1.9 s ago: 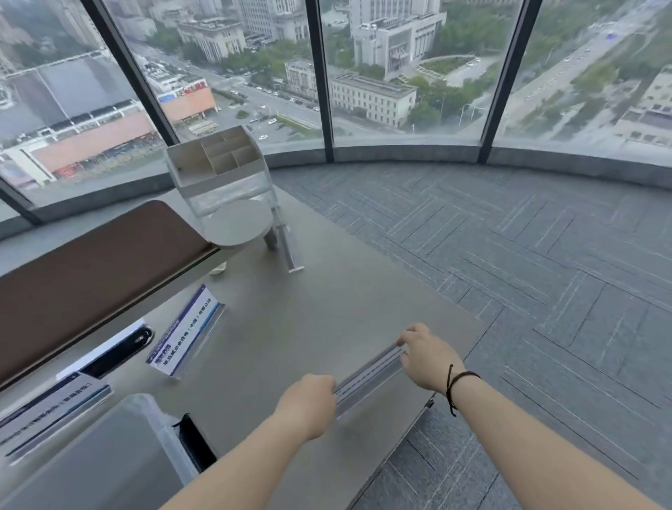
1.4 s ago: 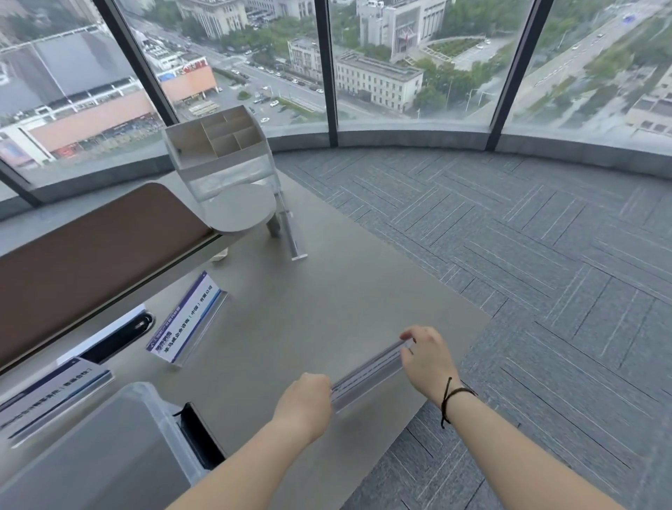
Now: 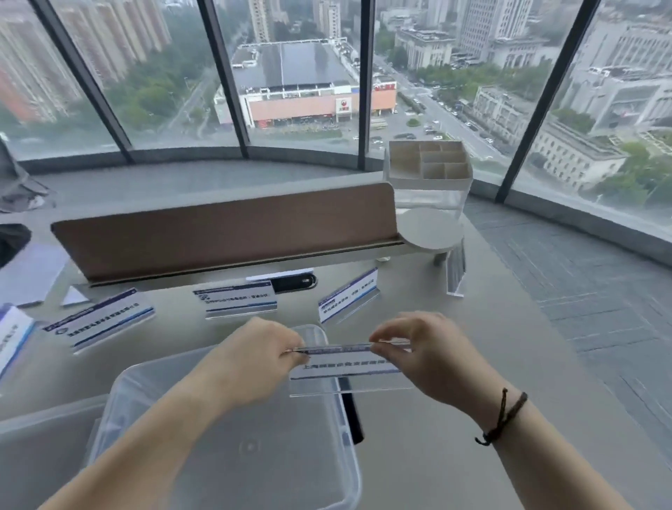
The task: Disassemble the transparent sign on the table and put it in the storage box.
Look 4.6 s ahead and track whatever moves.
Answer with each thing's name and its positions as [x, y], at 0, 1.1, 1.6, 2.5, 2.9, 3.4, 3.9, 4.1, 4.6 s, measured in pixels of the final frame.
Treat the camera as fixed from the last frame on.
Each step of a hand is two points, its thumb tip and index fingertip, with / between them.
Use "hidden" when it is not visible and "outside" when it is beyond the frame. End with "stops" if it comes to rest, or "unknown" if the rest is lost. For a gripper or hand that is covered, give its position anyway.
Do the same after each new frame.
clear acrylic name sign: [349, 367] [176, 463] [156, 468] [167, 448] [169, 417] stops
clear acrylic name sign: [349, 295] [349, 295] [349, 295] [349, 295] [349, 295] [343, 304] [342, 312] [343, 311] [358, 322]
left hand: [307, 350]/[287, 370] [100, 405]/[97, 372] [99, 400]/[97, 369] [116, 379]/[117, 350] [138, 369]/[135, 349] [315, 291]/[316, 288] [323, 301]/[325, 307] [322, 300]/[325, 304] [329, 297]/[337, 298]
right hand: [371, 343]/[372, 344] [166, 459]/[175, 470] [140, 460]/[148, 467] [147, 437]/[148, 439] [161, 402]/[181, 398] [356, 272]/[350, 267] [368, 285]/[367, 287] [374, 293]/[373, 290] [377, 302]/[381, 308]

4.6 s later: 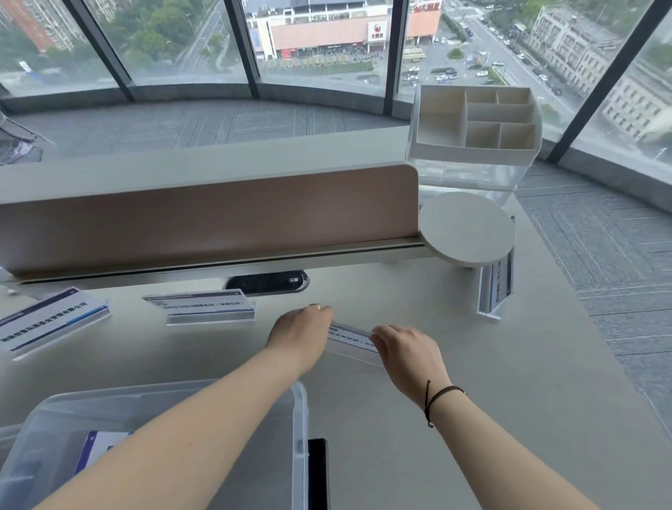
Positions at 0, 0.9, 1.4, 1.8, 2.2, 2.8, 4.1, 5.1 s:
clear acrylic name sign: [353, 343] [215, 448] [183, 490] [172, 490] [182, 485] [172, 487] [166, 474] [166, 474]
left hand: [308, 329]/[320, 328] [30, 387]/[51, 361] [21, 491]/[50, 456] outside/[36, 443] outside/[37, 446] outside/[37, 446] [27, 423]/[47, 397] [155, 313]/[160, 287]
right hand: [376, 337]/[380, 344] [93, 470]/[153, 490] [120, 508]/outside outside outside outside [153, 451]/[152, 453] [217, 301]/[219, 281]

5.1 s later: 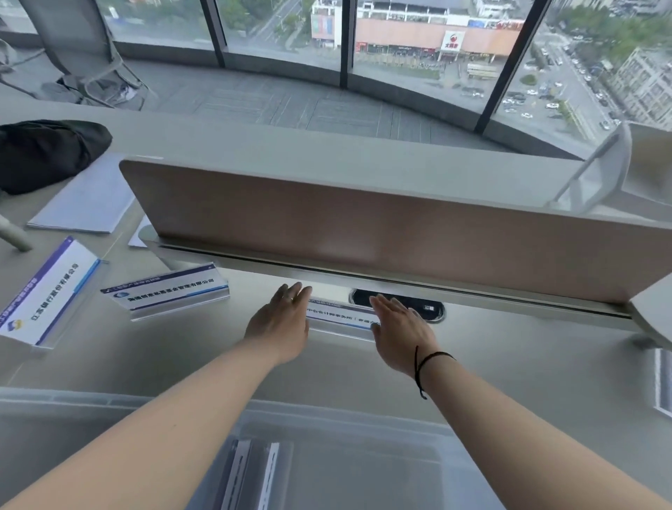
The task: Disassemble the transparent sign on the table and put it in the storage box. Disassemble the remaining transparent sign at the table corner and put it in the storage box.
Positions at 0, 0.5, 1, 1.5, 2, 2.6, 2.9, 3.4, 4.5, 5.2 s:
clear acrylic name sign: [341, 318] [338, 320] [329, 317] outside outside outside outside outside outside outside
clear acrylic name sign: [663, 381] [663, 381] [663, 381] [663, 381] [663, 381] [663, 381] [663, 381] [663, 381] [663, 381] outside
left hand: [301, 316]/[307, 287] [289, 310]/[296, 312] [287, 311]/[290, 311] [272, 452]/[283, 423] outside/[225, 476] outside/[222, 476] outside/[223, 476] outside/[222, 481] [385, 477]/[373, 427] outside
right hand: [375, 322]/[373, 297] [372, 309]/[378, 323] [361, 325]/[387, 338] outside outside outside outside outside outside outside

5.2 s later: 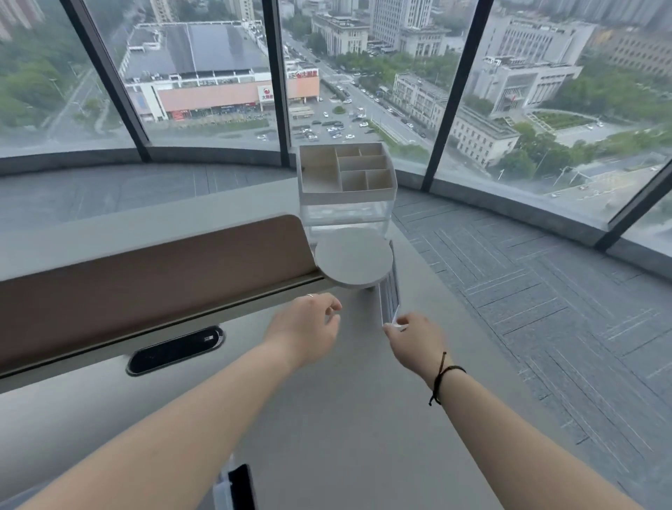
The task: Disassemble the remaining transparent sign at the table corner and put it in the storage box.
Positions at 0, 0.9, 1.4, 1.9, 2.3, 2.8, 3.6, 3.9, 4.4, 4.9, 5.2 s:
clear acrylic name sign: [390, 294] [427, 316] [435, 358] [367, 350] [157, 496] outside outside outside outside stops
left hand: [336, 314]/[340, 308] [401, 306]/[404, 279] [401, 351]/[390, 357] [336, 345]/[321, 356] [105, 470]/[76, 491] outside outside outside outside outside outside
right hand: [388, 326]/[397, 326] [466, 327]/[479, 336] [473, 334]/[481, 341] [398, 331]/[416, 336] [165, 485]/[198, 470] outside outside outside outside outside outside

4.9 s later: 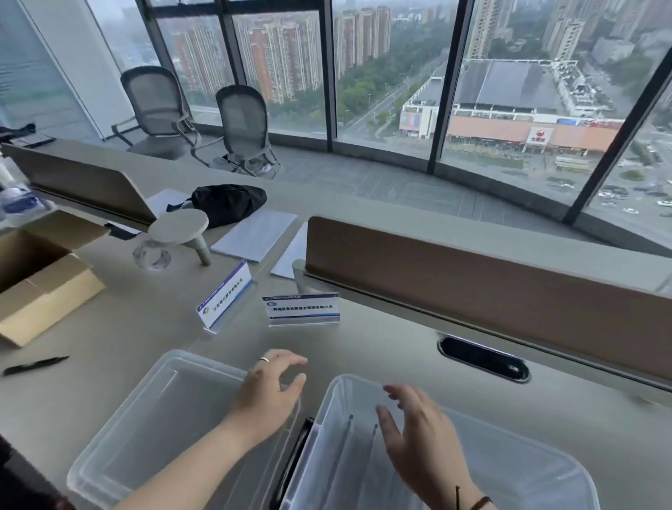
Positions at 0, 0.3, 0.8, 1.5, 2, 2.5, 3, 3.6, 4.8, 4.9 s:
clear acrylic name sign: [302, 309] [313, 315] [328, 331] [320, 324] [383, 337] [459, 509] outside outside hidden hidden
left hand: [304, 378]/[311, 367] [281, 304]/[283, 291] [281, 302]/[284, 301] [277, 295]/[275, 301] [369, 327]/[371, 326] [421, 473]/[413, 414] outside/[430, 481] outside/[435, 481] [344, 421]/[345, 422] [306, 382]/[308, 389]
right hand: [376, 410]/[381, 391] [327, 320]/[329, 307] [323, 303]/[318, 302] [318, 302]/[320, 307] [374, 332]/[387, 337] outside outside outside [391, 444]/[396, 429] [354, 424]/[357, 410]

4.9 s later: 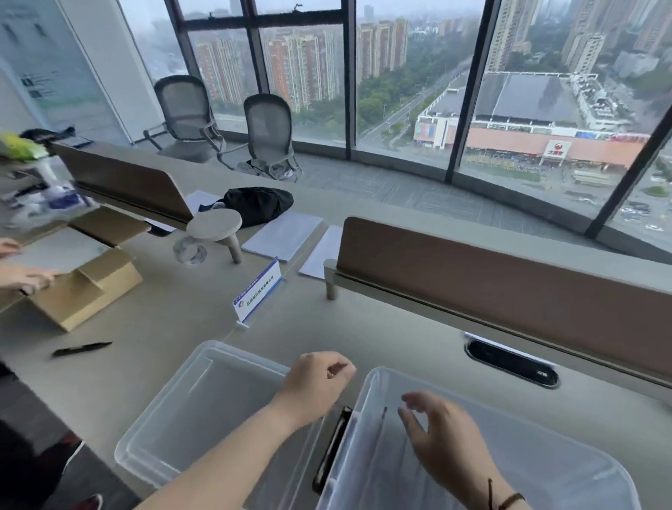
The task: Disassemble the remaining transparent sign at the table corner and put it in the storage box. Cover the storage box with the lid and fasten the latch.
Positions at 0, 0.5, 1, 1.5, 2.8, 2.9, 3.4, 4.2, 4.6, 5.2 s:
clear acrylic name sign: [258, 291] [261, 282] [267, 286] [282, 296] outside outside outside outside outside hidden
clear plastic box lid: [220, 423] [220, 423] [220, 423] [220, 423] [220, 423] [220, 423] [220, 423] [220, 423] [220, 423] [240, 437]
left hand: [352, 369]/[353, 376] [246, 285]/[244, 280] [241, 291]/[242, 290] [259, 289]/[255, 290] outside/[506, 470] outside/[504, 490] outside/[499, 499] outside/[485, 481] [291, 391]/[293, 377] [184, 384]/[171, 378]
right hand: [398, 410]/[400, 399] [277, 303]/[281, 292] [268, 293]/[273, 276] [282, 285]/[287, 274] outside outside outside [516, 503]/outside [344, 434]/[357, 392] [289, 400]/[308, 395]

